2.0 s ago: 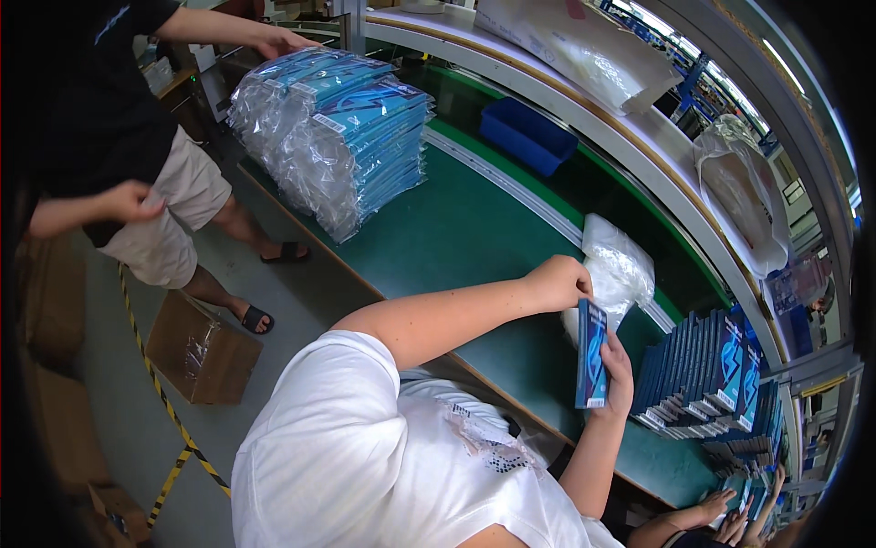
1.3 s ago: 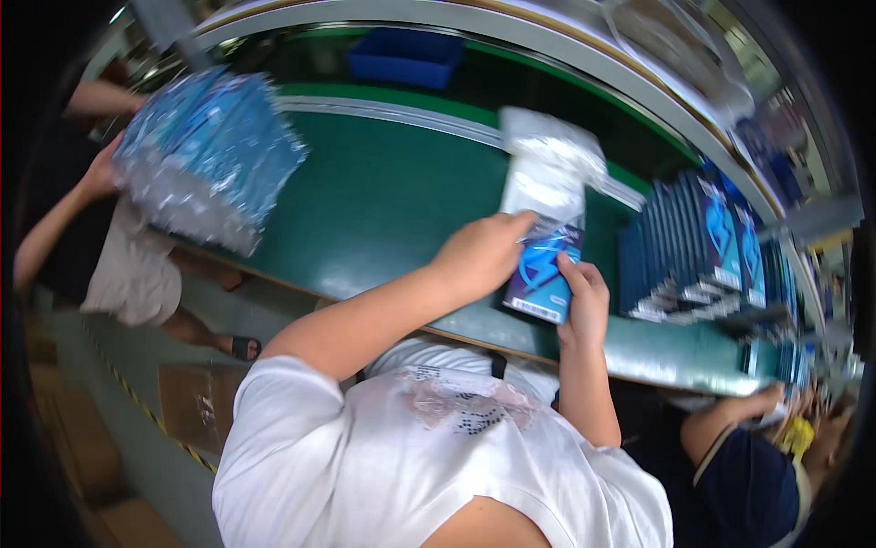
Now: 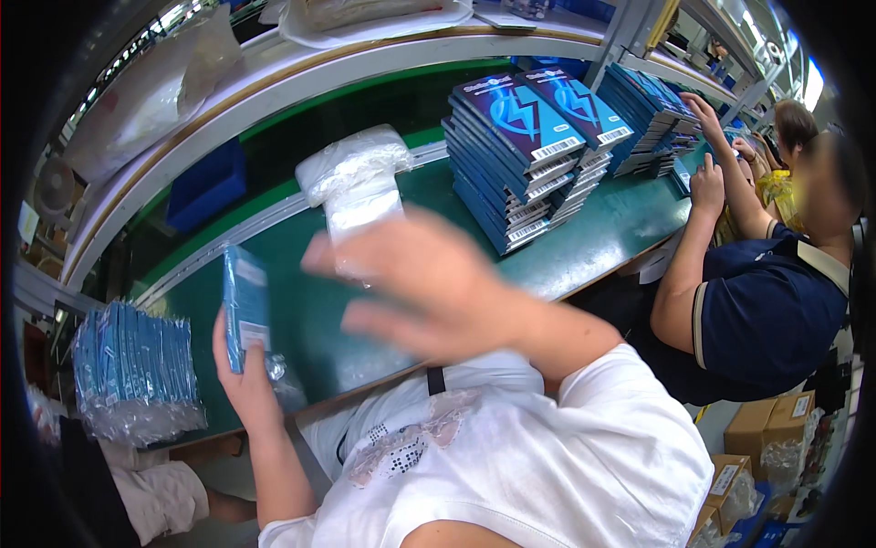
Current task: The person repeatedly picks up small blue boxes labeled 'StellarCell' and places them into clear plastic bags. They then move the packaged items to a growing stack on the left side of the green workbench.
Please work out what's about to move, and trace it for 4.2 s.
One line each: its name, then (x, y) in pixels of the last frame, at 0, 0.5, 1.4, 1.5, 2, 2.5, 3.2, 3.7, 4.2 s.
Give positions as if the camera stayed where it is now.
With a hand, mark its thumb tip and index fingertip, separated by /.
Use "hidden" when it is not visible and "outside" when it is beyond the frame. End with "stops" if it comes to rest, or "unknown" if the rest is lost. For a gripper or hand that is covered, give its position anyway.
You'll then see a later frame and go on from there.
blue StellarCell box: (246, 307) (226, 337) (226, 337) (226, 337) (226, 337) (226, 337) (226, 337) hidden hidden
clear plastic bag: (255, 326) (233, 351) (233, 351) (233, 351) (233, 351) (233, 351) (233, 351) hidden hidden
blue StellarCell box: (519, 116) (513, 127) (392, 295) (422, 282) (421, 272) (380, 287) (351, 307) (207, 332) (202, 346)
clear plastic bag: hidden hidden (359, 235) (361, 221) (340, 237) (350, 258) (344, 318) (210, 345) (206, 361)
left hand: (253, 343)/(230, 309) (349, 285)/(351, 253) (356, 262)/(356, 245) (360, 251)/(361, 240) (350, 260)/(355, 244) (356, 252)/(359, 239) (321, 317)/(333, 288) (227, 353)/(207, 323) (327, 298)/(308, 255)
right hand: (360, 322)/(327, 256) (482, 130)/(512, 78) (397, 271)/(375, 254) (417, 262)/(400, 243) (428, 255)/(418, 234) (398, 264)/(399, 273) (350, 408)/(318, 393) (384, 332)/(358, 311) (424, 547)/(407, 539)

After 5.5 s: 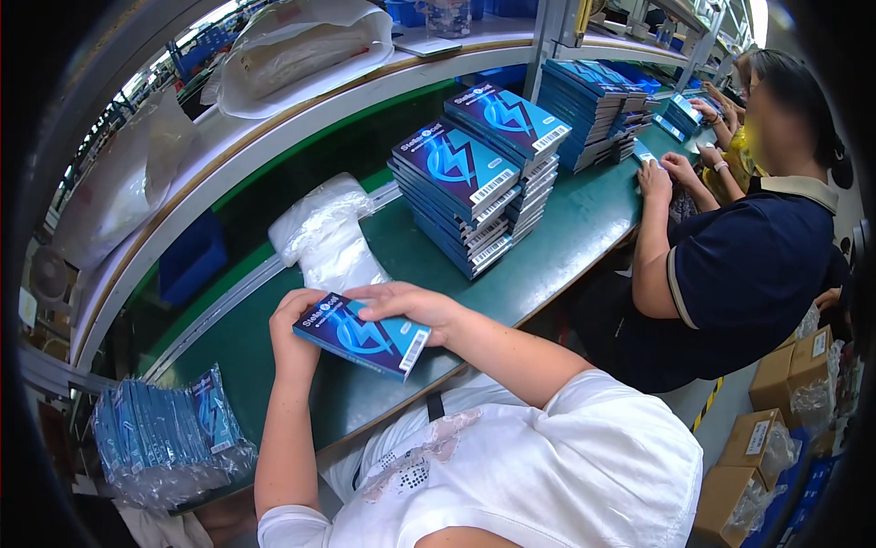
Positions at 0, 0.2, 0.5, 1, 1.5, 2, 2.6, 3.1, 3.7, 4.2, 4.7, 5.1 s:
blue StellarCell box: (363, 334) (368, 322) (384, 321) (355, 340) (321, 302) (368, 339) (211, 410) stops
clear plastic bag: (339, 274) (338, 268) (341, 270) (322, 312) (338, 317) (368, 358) (217, 425) stops
blue StellarCell box: (456, 164) (456, 164) (456, 164) (456, 164) (456, 164) (456, 164) (456, 164) (458, 138) (429, 278) (383, 327) (381, 331) (374, 319)
left hand: (321, 311)/(323, 297) (315, 313)/(314, 302) (320, 305)/(321, 297) (322, 317)/(324, 312) (331, 361)/(350, 343) (325, 369)/(332, 339) (249, 382)/(230, 369) (355, 307)/(355, 301) (345, 298)/(344, 294) (327, 306)/(327, 300) (326, 326)/(333, 308) (312, 333)/(316, 305)
right hand: (363, 313)/(343, 303) (365, 301)/(343, 290) (378, 305)/(364, 286) (359, 326)/(373, 335) (362, 335)/(340, 289) (355, 441)/(317, 415) (448, 207)/(436, 185) (433, 167)/(440, 123) (405, 245)/(374, 285) (370, 304)/(355, 296) (373, 309)/(373, 290) (361, 300)/(354, 272)

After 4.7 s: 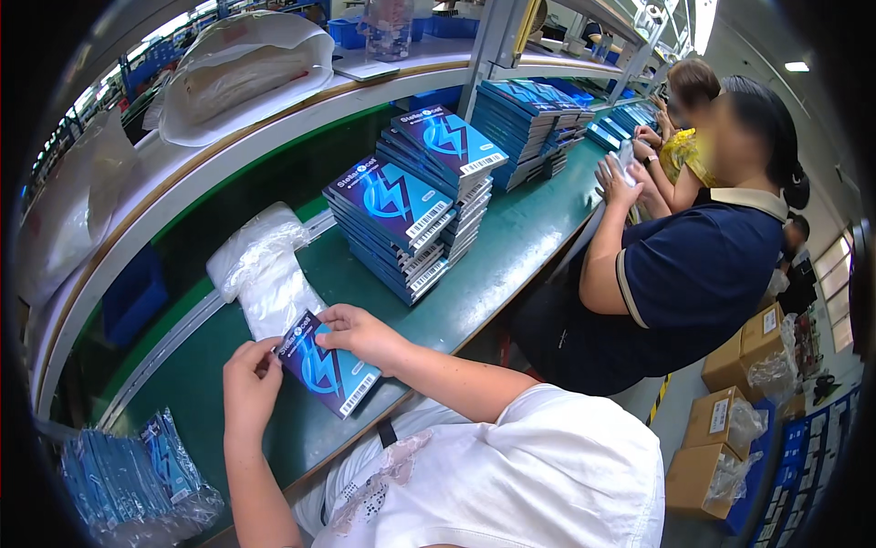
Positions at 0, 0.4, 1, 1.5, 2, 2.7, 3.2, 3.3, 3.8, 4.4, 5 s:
blue StellarCell box: (327, 363) (319, 350) (305, 374) (322, 364) (306, 385) (336, 358) (165, 449) stops
clear plastic bag: (283, 308) (281, 303) (287, 303) (292, 306) (270, 345) (335, 365) (170, 462) (177, 467) stops
blue StellarCell box: (390, 200) (390, 200) (390, 200) (390, 200) (390, 200) (390, 200) (390, 200) (383, 202) (345, 213) (321, 377) (330, 365)
left hand: (272, 362)/(277, 343) (259, 370)/(260, 340) (250, 346)/(253, 345) (265, 363)/(268, 347) (266, 374)/(265, 348) (255, 423)/(266, 388) (175, 467)/(158, 460) (173, 464)/(155, 458) (278, 354)/(282, 334) (275, 350)/(276, 335) (264, 360)/(268, 348)
right hand: (318, 341)/(315, 321) (305, 333)/(295, 304) (296, 354)/(278, 344) (306, 344)/(302, 329) (304, 384)/(310, 371) (294, 477)/(260, 468) (314, 327)/(300, 311) (334, 222)/(329, 199) (341, 249)/(336, 197) (315, 353)/(290, 346) (324, 344)/(310, 324)

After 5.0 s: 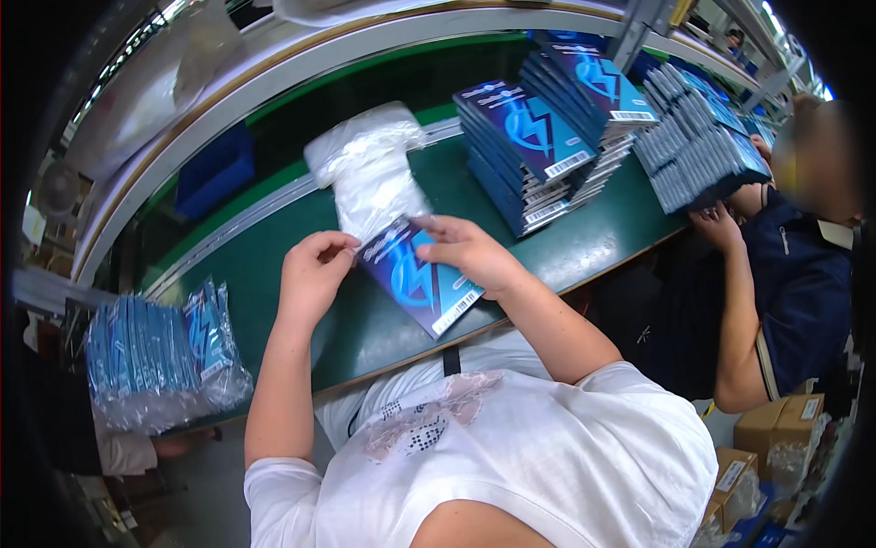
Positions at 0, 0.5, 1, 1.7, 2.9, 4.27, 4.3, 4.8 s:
blue StellarCell box: (419, 277) (415, 278) (374, 310) (409, 305) (206, 331) stops
clear plastic bag: (381, 205) (384, 219) (322, 273) (406, 311) (213, 349) stops
blue StellarCell box: (526, 127) (526, 127) (526, 127) (526, 127) (526, 127) (401, 308) (401, 304) (428, 294)
left hand: (346, 254)/(354, 243) (363, 285)/(366, 258) (351, 298)/(344, 268) (356, 364)/(395, 337) (400, 277)/(409, 252) (367, 256)/(372, 248) (363, 258)/(369, 249) (361, 274)/(367, 259)
right hand: (417, 253)/(406, 229) (417, 262)/(426, 207) (385, 301)/(398, 306) (435, 276)/(409, 239) (495, 286)/(489, 268) (414, 282)/(390, 259) (411, 279)/(389, 254) (429, 271)/(425, 244)

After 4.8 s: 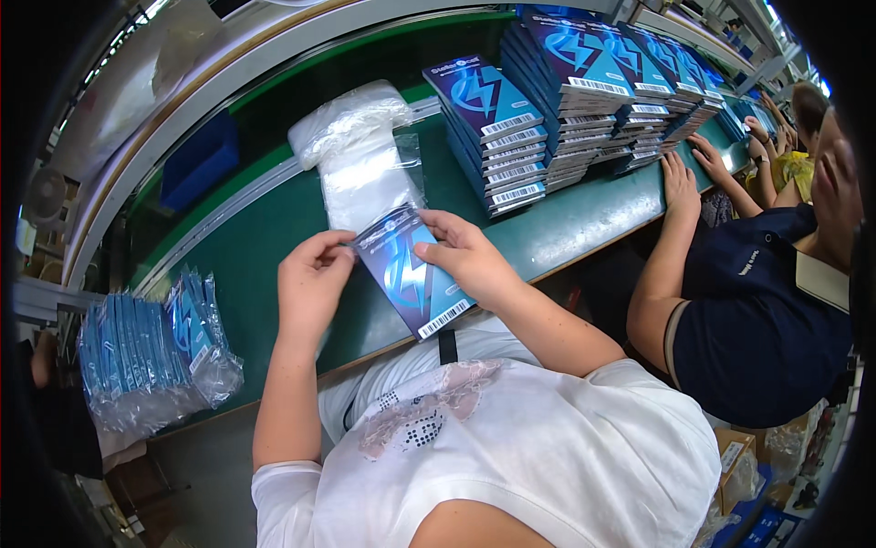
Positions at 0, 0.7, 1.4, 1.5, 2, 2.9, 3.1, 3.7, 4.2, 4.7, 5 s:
blue StellarCell box: (413, 271) (337, 267) (273, 269) (178, 288) (189, 319) stops
clear plastic bag: (372, 199) (314, 241) (274, 282) (184, 302) (195, 338) stops
blue StellarCell box: (480, 96) (480, 96) (480, 96) (480, 96) (471, 98) (387, 281) (384, 267) (399, 271) (394, 267) (349, 185) (367, 273)
clear plastic bag: hidden hidden hidden hidden hidden (374, 185) (368, 182) (372, 191) (369, 206) (365, 205) (380, 306)
left hand: (346, 254)/(352, 238) (322, 273)/(326, 249) (254, 310)/(242, 277) (191, 312)/(164, 289) (247, 274)/(217, 251) (346, 232)/(352, 219) (335, 234)/(338, 222) (327, 245)/(329, 222) (332, 241)/(340, 226) (384, 272)/(412, 248) (367, 268)/(395, 246)
right hand: (414, 247)/(409, 221) (375, 318)/(354, 212) (345, 400)/(286, 358) (351, 342)/(315, 295) (452, 119)/(480, 85) (392, 254)/(368, 226) (383, 246)/(363, 221) (393, 248)/(382, 219) (394, 246)/(399, 254) (425, 220)/(406, 172) (389, 316)/(367, 313)

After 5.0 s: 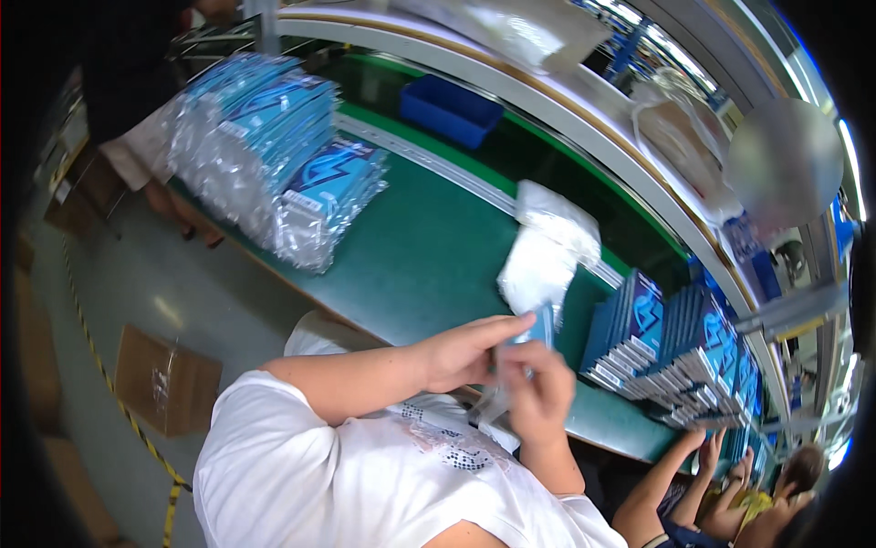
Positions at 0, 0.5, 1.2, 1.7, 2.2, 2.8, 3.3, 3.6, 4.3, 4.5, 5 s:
blue StellarCell box: (537, 336) (340, 163) (342, 172) (342, 172) (342, 172) (342, 172) (342, 172) (342, 172) hidden hidden hidden
clear plastic bag: (517, 359) (328, 184) (332, 192) (332, 192) (332, 192) (332, 192) (332, 192) (332, 192) hidden hidden hidden
blue StellarCell box: (645, 312) (645, 312) (641, 301) (623, 294) (517, 370) (528, 346) (502, 312) (577, 377) (344, 171) stops
clear plastic bag: hidden hidden (536, 282) (538, 282) (543, 284) (538, 296) (497, 284) (559, 374) (334, 193) stops
blue StellarCell box: hidden hidden hidden hidden (645, 315) (645, 315) (645, 315) (645, 315) (645, 315) (645, 315) (625, 293)
left hand: (524, 329)/(537, 332) (344, 198)/(336, 156) (502, 299)/(533, 289) (505, 287)/(521, 285) (514, 299)/(521, 294) (501, 332)/(510, 319) (483, 316)/(495, 304) (503, 337)/(518, 347) (339, 188)/(340, 143) (478, 253)/(486, 237) (511, 263)/(521, 263)
right hand: (509, 369)/(507, 355) (512, 352)/(513, 328) (618, 297)/(641, 311) (606, 313)/(645, 287) (539, 359)/(523, 324) (538, 341)/(537, 337) (496, 358)/(539, 301) (526, 373)/(520, 361) (583, 330)/(583, 317) (633, 295)/(676, 291) (598, 309)/(640, 286)

